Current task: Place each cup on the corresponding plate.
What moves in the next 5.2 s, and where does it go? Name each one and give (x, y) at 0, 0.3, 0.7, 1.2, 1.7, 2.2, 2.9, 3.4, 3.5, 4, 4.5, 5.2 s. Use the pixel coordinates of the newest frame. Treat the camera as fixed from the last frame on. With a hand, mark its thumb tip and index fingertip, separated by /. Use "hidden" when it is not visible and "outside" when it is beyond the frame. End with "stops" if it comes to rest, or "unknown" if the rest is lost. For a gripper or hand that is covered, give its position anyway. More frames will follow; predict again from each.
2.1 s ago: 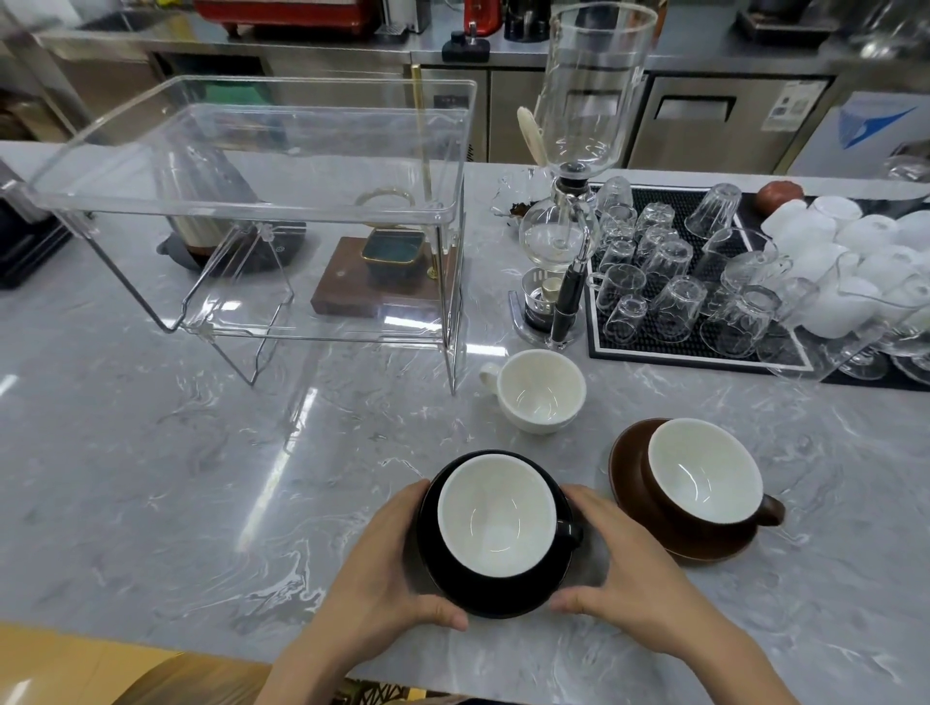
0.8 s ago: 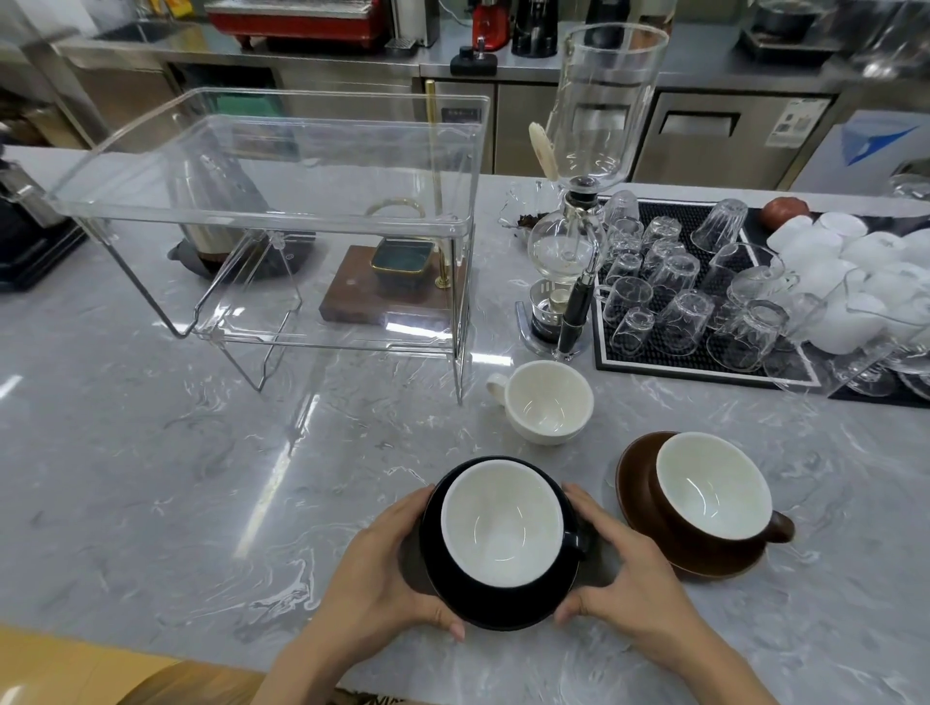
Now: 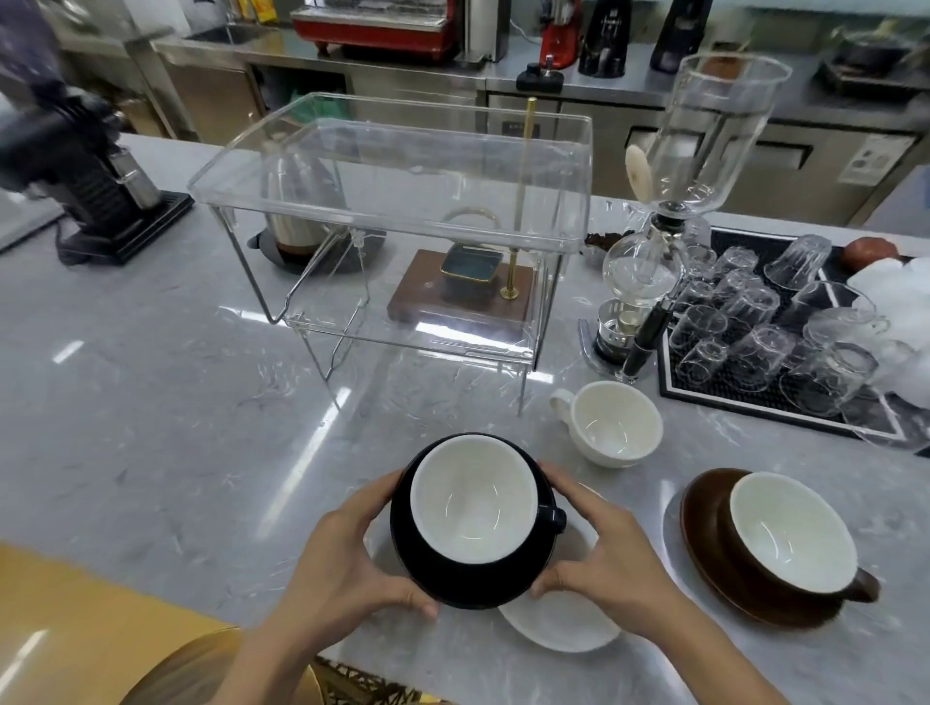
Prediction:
black cup with black saucer: (474, 517) (411, 508) (356, 508) (339, 520) (336, 521) (329, 515) stops
white cup: (613, 424) (613, 424) (613, 424) (613, 424) (613, 424) (613, 424) (613, 424) (613, 424) (613, 424) (604, 422) (606, 420) (582, 476)
left hand: (445, 630)/(431, 473) (379, 615)/(363, 472) (335, 605)/(305, 481) (311, 623)/(273, 487) (310, 623)/(279, 488) (337, 574)/(289, 461) (562, 532)/(552, 439) (599, 503)/(592, 427) (607, 490)/(594, 410) (591, 462)/(592, 376) (614, 465)/(608, 393) (586, 532)/(573, 426)
right hand: (528, 603)/(529, 464) (467, 577)/(459, 453) (414, 563)/(395, 454) (389, 570)/(372, 468) (384, 573)/(377, 480) (407, 554)/(420, 443) (586, 513)/(605, 430) (617, 481)/(634, 406) (610, 473)/(628, 393) (592, 461)/(619, 366) (598, 464)/(625, 361) (580, 533)/(597, 395)

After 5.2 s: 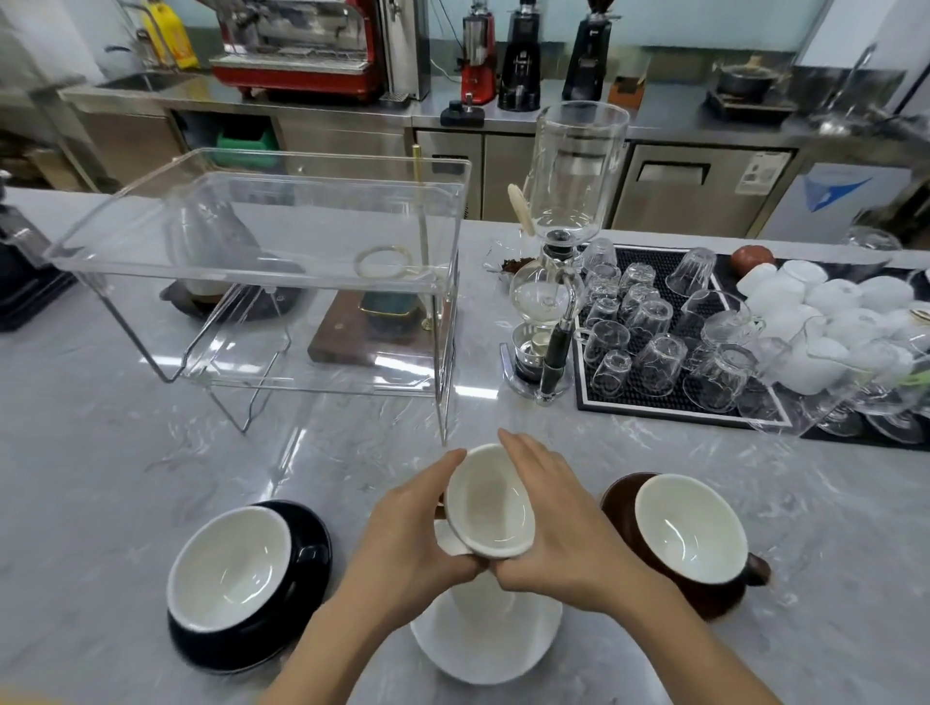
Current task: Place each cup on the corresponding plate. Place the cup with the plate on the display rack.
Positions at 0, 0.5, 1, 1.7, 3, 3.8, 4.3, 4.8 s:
white cup: (490, 501) (475, 566) (473, 574) (482, 576) (483, 572) (422, 499) (312, 424) (284, 338)
white saucer: (487, 608) (487, 608) (487, 608) (487, 608) (485, 604) (429, 540) (323, 475) (296, 385)
left hand: (497, 558)/(480, 453) (469, 627)/(466, 525) (473, 638)/(463, 524) (387, 584)/(383, 553) (441, 590)/(420, 570) (369, 520)/(357, 499) (253, 436)/(244, 430) (228, 333)/(227, 343)
right hand: (491, 560)/(498, 420) (467, 624)/(474, 482) (471, 638)/(473, 493) (565, 539)/(556, 513) (524, 567)/(529, 561) (471, 492)/(477, 488) (364, 416)/(380, 427) (315, 320)/(351, 338)

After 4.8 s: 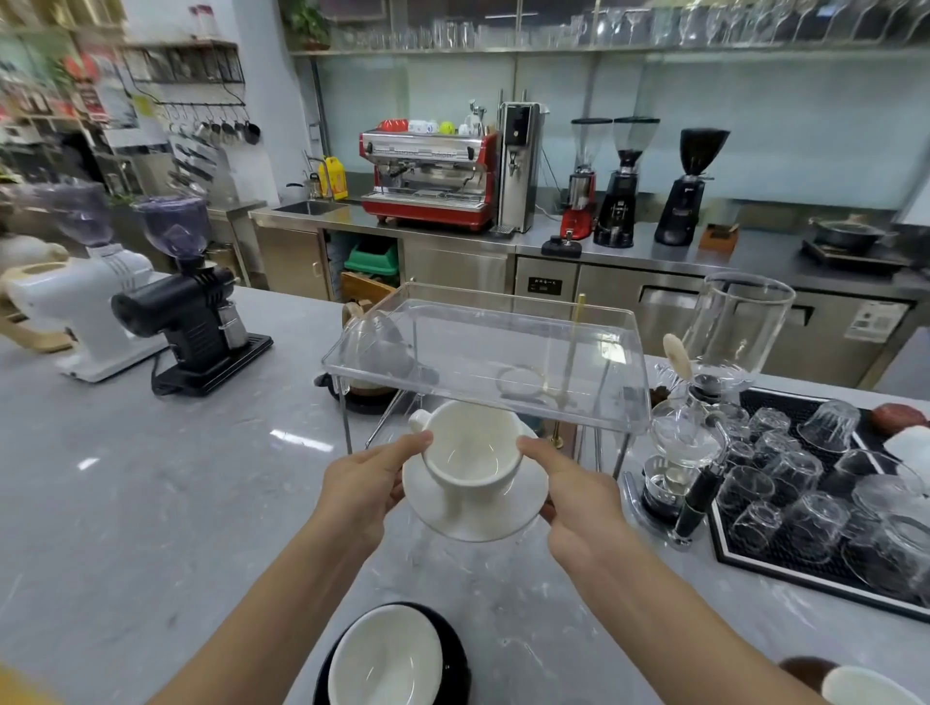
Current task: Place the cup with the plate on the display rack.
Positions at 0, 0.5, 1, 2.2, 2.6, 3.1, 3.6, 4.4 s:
black cup with black saucer: (391, 664) (391, 664) (391, 664) (391, 664) (391, 664) (391, 664) (392, 688) (391, 668)
white cup: (472, 448) (481, 404) (489, 400) (488, 410) stops
white saucer: (475, 493) (477, 439) (486, 432) stops
left hand: (429, 438)/(420, 445) (447, 402)/(436, 405) (458, 387)/(448, 391) (358, 554)/(366, 540) (317, 632)/(324, 613) (330, 654)/(316, 644) (340, 685)/(318, 665) (338, 676)/(281, 686)
right hand: (509, 438)/(522, 455) (507, 392)/(535, 395) (511, 390)/(527, 401) (488, 529)/(498, 500) (475, 605)/(479, 576) (452, 641)/(476, 613) (431, 659)/(461, 628) (434, 640)/(460, 602)

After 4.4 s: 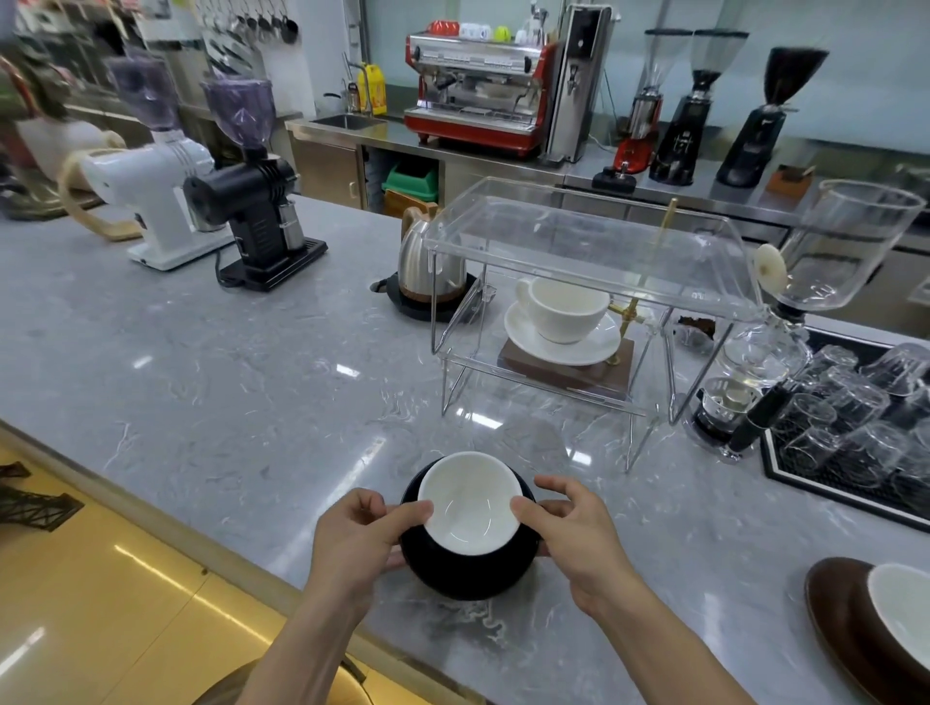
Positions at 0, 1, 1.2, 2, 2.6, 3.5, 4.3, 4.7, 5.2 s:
black cup with black saucer: (469, 520) (466, 267) (495, 203) (524, 149) (515, 199) (518, 206) (527, 200) stops
left hand: (427, 518)/(380, 518) (402, 241)/(317, 239) (438, 158)/(359, 152) (496, 89)/(449, 85) (492, 142)/(459, 155) (495, 150)/(464, 175) (485, 135)/(464, 147) (584, 157)/(563, 133) (721, 279)/(711, 227)
right hand: (511, 501)/(530, 476) (544, 222)/(568, 199) (568, 149)/(594, 136) (575, 109)/(595, 120) (562, 169)/(574, 186) (565, 171)/(575, 200) (594, 152)/(608, 187) (622, 178)/(655, 132) (762, 287)/(785, 218)

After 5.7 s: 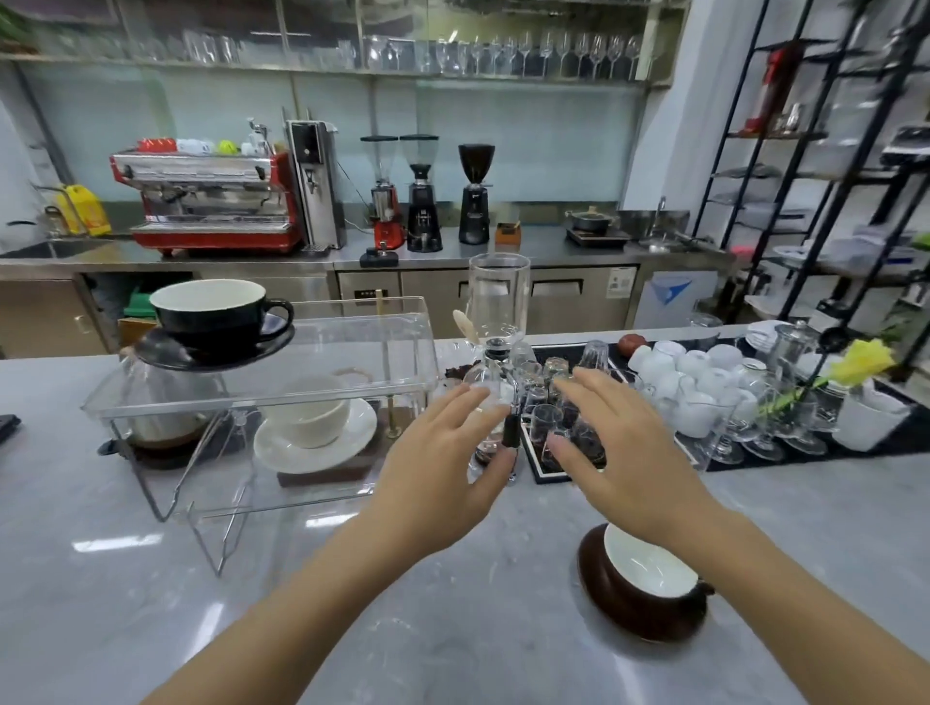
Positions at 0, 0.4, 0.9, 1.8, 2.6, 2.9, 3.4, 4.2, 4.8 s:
brown cup with brown saucer: (645, 576) (645, 576) (645, 576) (651, 570) (648, 571) (640, 536) (638, 415) (460, 241) (380, 264)
left hand: (509, 448)/(504, 406) (579, 486)/(573, 457) (615, 536)/(596, 511) (626, 564)/(593, 568) (618, 572)/(586, 576) (598, 544)/(569, 541) (585, 430)/(552, 406) (396, 244)/(377, 243) (339, 252)/(315, 276)
right hand: (552, 435)/(554, 384) (654, 475)/(657, 430) (688, 526)/(684, 503) (681, 551)/(672, 533) (677, 546)/(672, 527) (667, 515)/(671, 495) (684, 401)/(687, 379) (505, 213)/(521, 196) (413, 229)/(417, 239)

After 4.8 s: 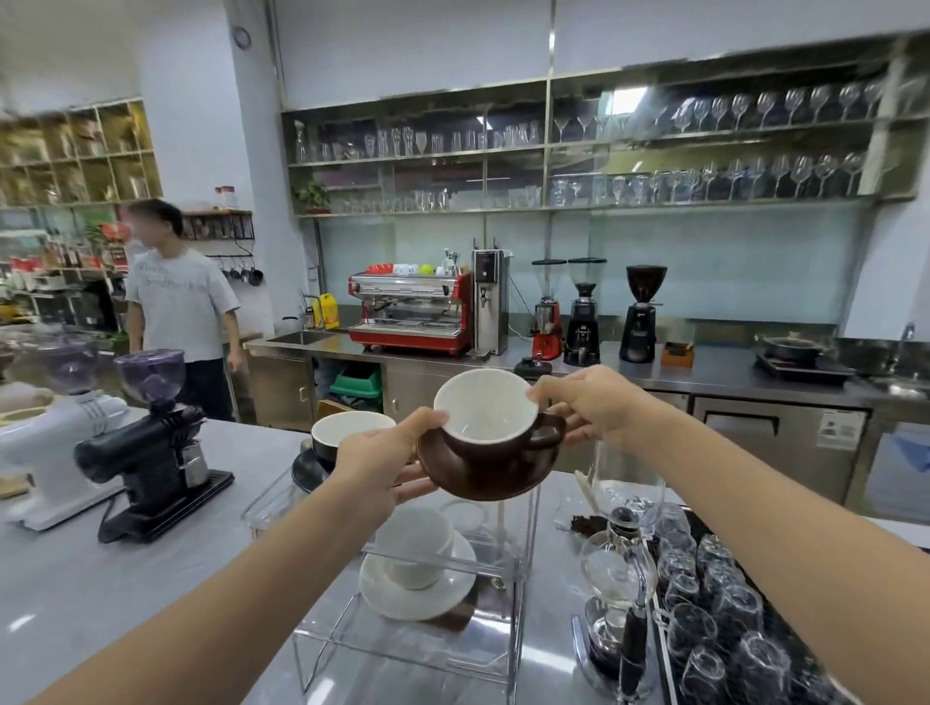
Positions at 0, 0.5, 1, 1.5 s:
brown cup with brown saucer: (488, 433) (481, 464) (475, 472) (469, 476)
left hand: (452, 419)/(431, 432) (453, 454)/(435, 469) (444, 460)/(424, 475) (431, 460)/(411, 477)
right hand: (527, 400)/(534, 405) (517, 433)/(532, 436) (508, 437)/(527, 442) (509, 446)/(523, 454)

